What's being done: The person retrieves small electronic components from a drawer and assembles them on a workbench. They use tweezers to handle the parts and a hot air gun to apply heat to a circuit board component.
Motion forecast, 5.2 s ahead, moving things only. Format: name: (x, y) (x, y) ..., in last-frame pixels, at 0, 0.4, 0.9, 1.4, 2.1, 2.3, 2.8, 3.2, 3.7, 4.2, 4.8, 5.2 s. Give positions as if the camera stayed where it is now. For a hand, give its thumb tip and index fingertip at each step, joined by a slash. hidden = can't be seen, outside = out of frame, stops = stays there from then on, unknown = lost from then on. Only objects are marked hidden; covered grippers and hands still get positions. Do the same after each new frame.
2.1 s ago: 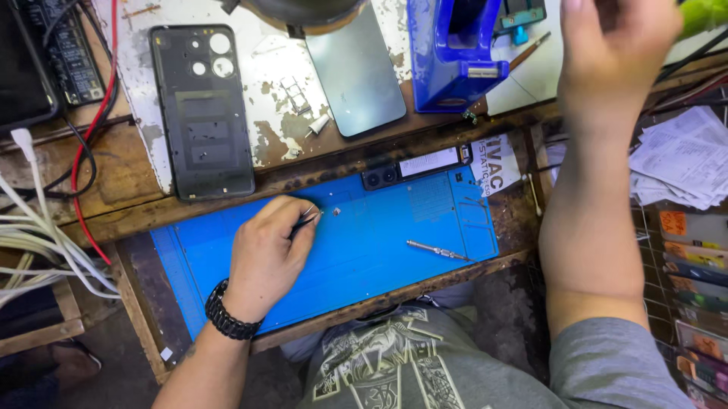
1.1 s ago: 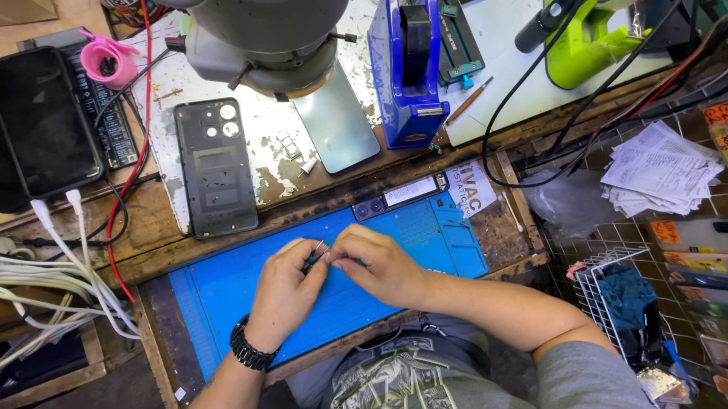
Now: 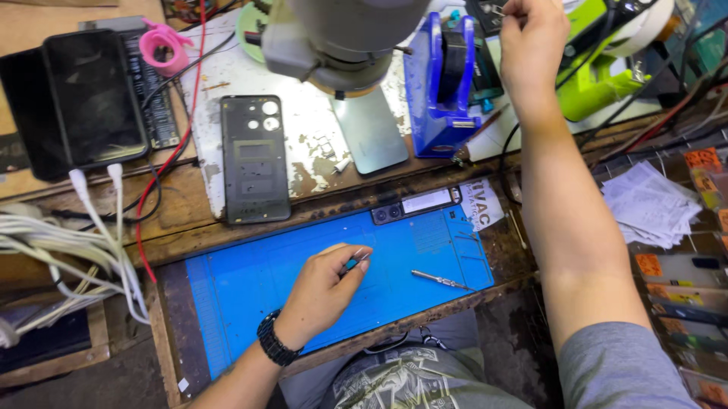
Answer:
pale green parts bowl: (250, 32) (250, 32) (250, 32) (246, 19) (344, 265) (373, 281) (390, 280) stops
black tweezers: (353, 265) (354, 259) (348, 248) (354, 256) (244, 270) (307, 296) (352, 289) (378, 284) (374, 281) (376, 291) (364, 271) (362, 273)
circuit board with orange flex cable: hidden (237, 13) (237, 13) (249, 16) (324, 254) (366, 276) (393, 274) (391, 277) (390, 281) (388, 285) (379, 262) (374, 263)
left hand: (364, 264)/(367, 251) (361, 260)/(365, 248) (356, 252)/(360, 243) (359, 264)/(363, 255) (265, 245)/(259, 246) (328, 275)/(319, 263) (376, 304)/(367, 285) (377, 301)/(364, 291) (371, 292)/(366, 291) (374, 302)/(372, 282) (362, 279)/(363, 271) (360, 283)/(359, 276)
right hand: (517, 23)/(512, 14) outside (364, 154)/(360, 133) (315, 50)/(308, 28) (388, 269)/(377, 258) (410, 283)/(403, 275) (430, 287)/(415, 267) (406, 284)/(396, 270) (411, 275)/(399, 259) (422, 276)/(415, 260) (424, 274)/(418, 260) (400, 286)/(389, 266)

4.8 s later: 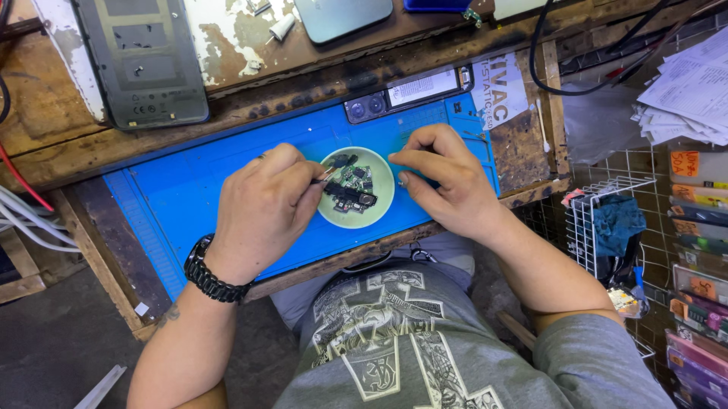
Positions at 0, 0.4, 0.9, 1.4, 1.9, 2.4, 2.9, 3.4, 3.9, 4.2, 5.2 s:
black tweezers: (321, 177) (319, 180) (322, 182) (328, 182) (325, 212) (313, 207) stops
small green circuit board: (357, 177) (357, 177) (357, 177) (377, 160) (353, 186) (354, 184) (356, 182) stops
left hand: (319, 187)/(319, 177) (317, 192)/(315, 183) (322, 194)/(316, 188) (325, 194)/(326, 173) (352, 203)/(348, 175) (345, 198)/(346, 182) (345, 197)/(347, 183) (346, 199)/(352, 180) (344, 199)/(349, 185) (349, 199)/(344, 180) (349, 199)/(343, 179)
right hand: (402, 179)/(394, 161) (373, 194)/(357, 169) (377, 190)/(377, 178) (400, 162)/(392, 150) (382, 186)/(370, 172) (381, 186)/(371, 176) (381, 185)/(370, 181) (379, 185)/(369, 180) (380, 189)/(369, 182) stops

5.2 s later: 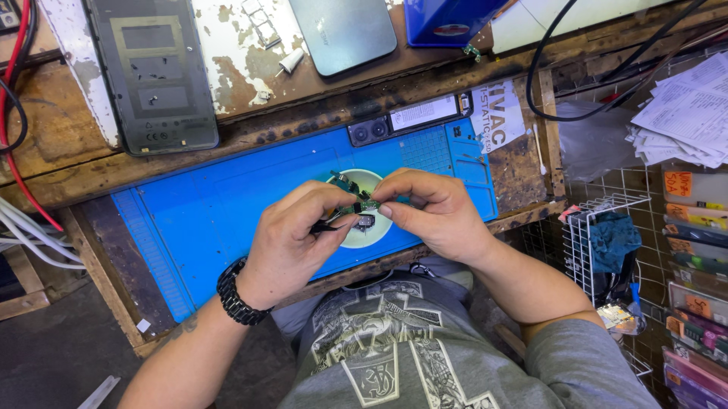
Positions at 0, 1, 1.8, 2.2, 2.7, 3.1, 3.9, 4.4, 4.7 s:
black tweezers: (323, 226) (323, 226) (323, 228) (324, 230) (307, 223) (432, 11) outside outside outside
blue tape dispenser: (448, 22) (448, 22) (448, 22) (448, 22) (448, 22) outside outside outside outside
small green circuit board: (369, 204) (367, 205) (365, 210) (368, 209) (390, 182) (462, 95) (467, 50) (476, 50) (467, 52)
left hand: (356, 220)/(350, 201) (352, 220)/(351, 194) (353, 222)/(352, 210) (352, 224)/(353, 209) (351, 204)/(339, 167) (471, 14)/outside outside outside outside
right hand: (387, 211)/(377, 200) (385, 214)/(377, 200) (381, 212)/(374, 206) (384, 214)/(375, 205) (412, 193)/(410, 181) (478, 109)/(483, 92) (481, 65)/(482, 39) (495, 68)/(495, 45) (481, 65)/(480, 43)

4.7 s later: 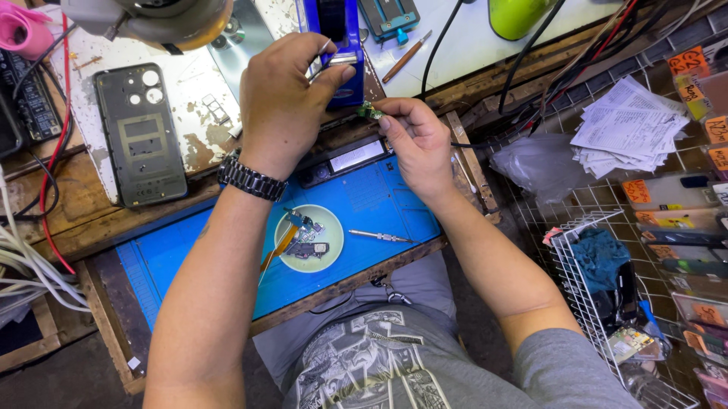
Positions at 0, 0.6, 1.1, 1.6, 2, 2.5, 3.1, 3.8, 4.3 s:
black tweezers: (315, 70) (300, 61) (300, 64) (301, 61) (296, 58) (300, 64) (308, 76) stops
small green circuit board: (371, 112) (373, 100) (372, 96) (373, 93) (369, 70) (367, 105) stops
left hand: (347, 67)/(328, 51) (337, 58)/(322, 42) (338, 61)/(321, 45) (338, 59)/(322, 42) (335, 54)/(320, 40) (340, 62)/(320, 45) (347, 77)/(327, 55) (343, 76)/(324, 56) (341, 79)/(314, 36)
right hand: (383, 119)/(379, 105) (392, 110)/(388, 97) (389, 105)/(386, 90) (390, 90)/(383, 83) (384, 66)/(379, 64) (374, 114)/(377, 107) (371, 117)/(375, 109) (369, 119)/(374, 109) (367, 123)/(375, 104)

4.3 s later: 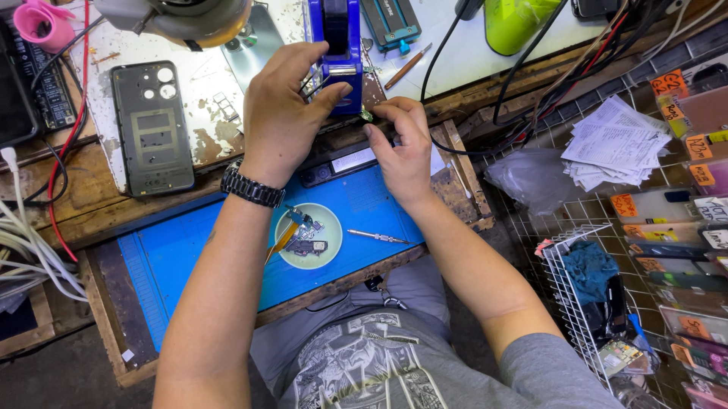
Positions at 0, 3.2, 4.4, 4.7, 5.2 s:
black tweezers: (312, 82) (334, 122) (345, 119) stops
black hot air gun: (470, 8) outside outside stops
blue tape dispenser: (337, 55) outside stops
left hand: (345, 86)/(322, 46) (319, 151)/(321, 126) (330, 152)/(332, 126) stops
right hand: (368, 128)/(376, 111) outside outside outside outside

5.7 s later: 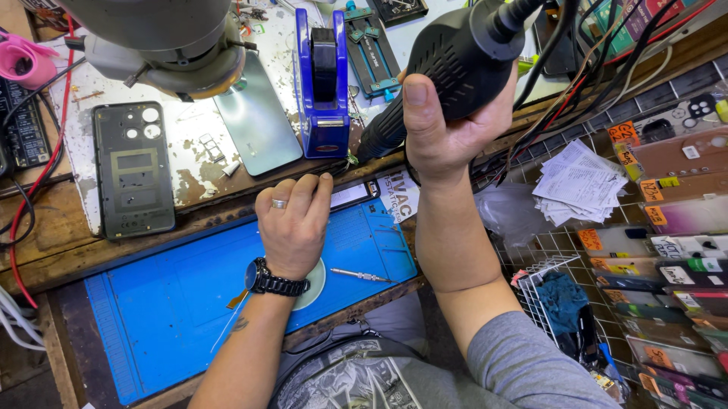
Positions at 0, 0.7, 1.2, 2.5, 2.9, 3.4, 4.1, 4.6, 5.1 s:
black hot air gun: (448, 74) (466, 77) (436, 79) (436, 84) (435, 81) (441, 82) (425, 85) (437, 83) (426, 85)
left hand: (321, 196)/(326, 174) (344, 193)/(338, 191) (338, 190)/(336, 190) stops
right hand: (412, 87)/(454, 44) (435, 90)/(487, 41) (395, 96)/(441, 49) (396, 103)/(448, 53) (394, 102)/(445, 53) (400, 102)/(446, 57) (380, 106)/(431, 56) (396, 104)/(448, 53) (377, 108)/(426, 57)

